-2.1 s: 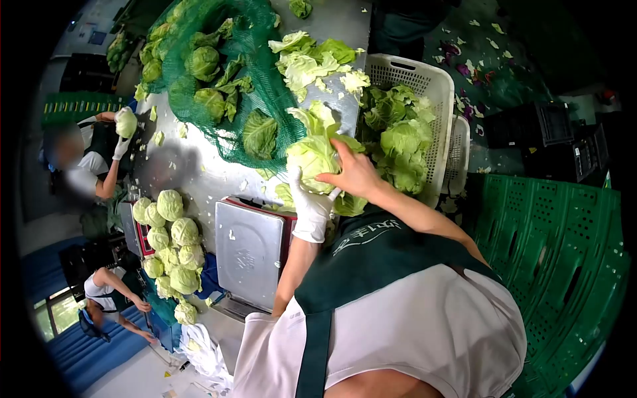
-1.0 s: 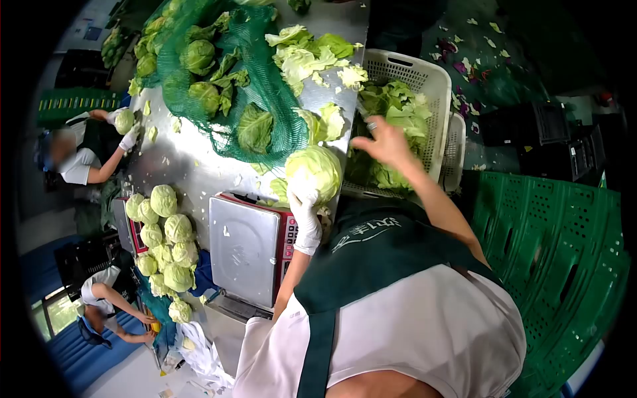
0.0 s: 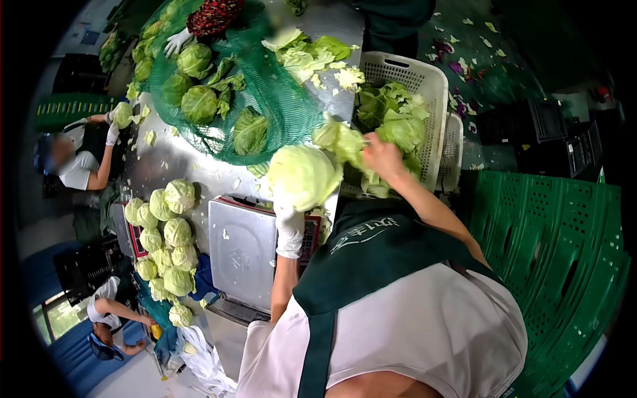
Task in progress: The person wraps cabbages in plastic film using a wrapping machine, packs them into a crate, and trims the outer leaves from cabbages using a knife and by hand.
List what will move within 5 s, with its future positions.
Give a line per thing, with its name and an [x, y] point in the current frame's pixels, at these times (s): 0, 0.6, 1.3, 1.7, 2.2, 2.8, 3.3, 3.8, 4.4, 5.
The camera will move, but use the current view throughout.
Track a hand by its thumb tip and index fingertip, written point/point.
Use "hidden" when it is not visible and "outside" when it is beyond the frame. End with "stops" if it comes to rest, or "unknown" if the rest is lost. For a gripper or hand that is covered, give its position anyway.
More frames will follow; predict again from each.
large pale green cabbage: [304, 177] [303, 173] [175, 229] [163, 276] [147, 230] [158, 226] stops
small green cabbage: [199, 103] [199, 103] [199, 103] [199, 103] [199, 103] [192, 111] [297, 161] [302, 160] [308, 150] [310, 161]
small knife: [364, 141] [317, 147] [366, 129] [361, 157] [351, 156] [367, 137] [321, 138] [312, 162] [334, 142] [336, 159]
left hand: [289, 206]/[285, 173] [270, 183]/[301, 161] [167, 253]/[168, 227] [154, 289]/[150, 276] [140, 203]/[134, 207] [199, 109]/[177, 97] [307, 181]/[271, 137] [316, 177]/[269, 148] [319, 165]/[283, 129] [329, 177]/[278, 147]
right hand: [366, 147]/[366, 136] [310, 170]/[308, 140] [372, 156]/[374, 141] [364, 171]/[364, 159] [353, 172]/[354, 160] [372, 160]/[377, 149] [333, 158]/[335, 144] [334, 174]/[338, 167] [343, 155]/[339, 142] [332, 162]/[337, 144]

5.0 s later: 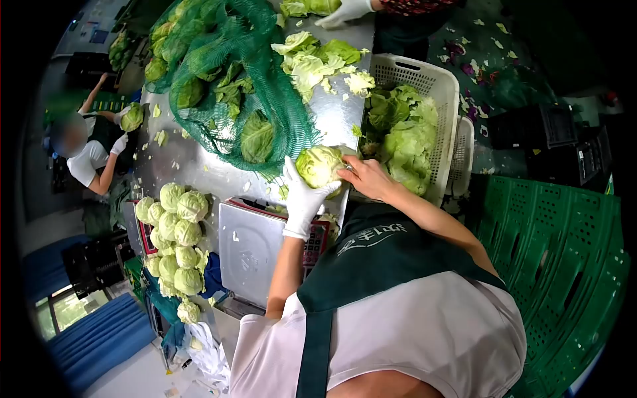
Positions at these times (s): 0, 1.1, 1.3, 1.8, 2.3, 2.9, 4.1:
small green cabbage: [320, 167] [310, 174] [308, 170] [309, 172] [318, 162] [332, 153] [317, 150]
small knife: [345, 165] [340, 133] [312, 160] [327, 134] [341, 149] [340, 117] [323, 147]
left hand: [337, 184]/[288, 152] [323, 189]/[288, 165] [325, 184]/[293, 163] [319, 187]/[291, 160] [322, 177]/[280, 160] [347, 177]/[305, 139] [340, 168]/[299, 129]
right hand: [341, 168]/[346, 150] [340, 145]/[348, 129] [325, 166]/[327, 139] [328, 145]/[332, 140] [326, 170]/[339, 141] [347, 131]/[349, 118] [335, 157]/[339, 131]

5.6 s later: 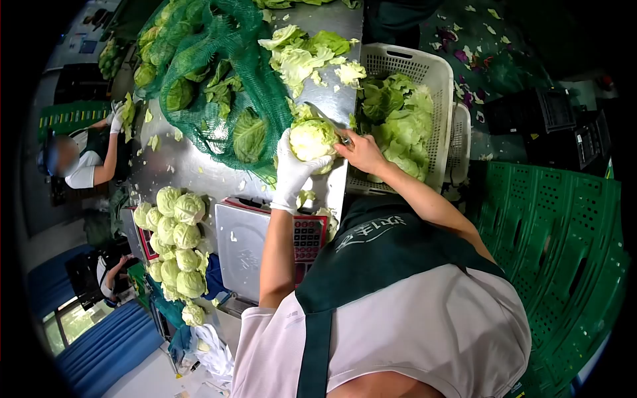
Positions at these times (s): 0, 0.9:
small green cabbage: [313, 142] [333, 164]
small knife: [333, 126] [354, 146]
left hand: [320, 157]/[284, 128] [339, 185]/[314, 140]
right hand: [334, 143]/[338, 128] [345, 157]/[351, 136]

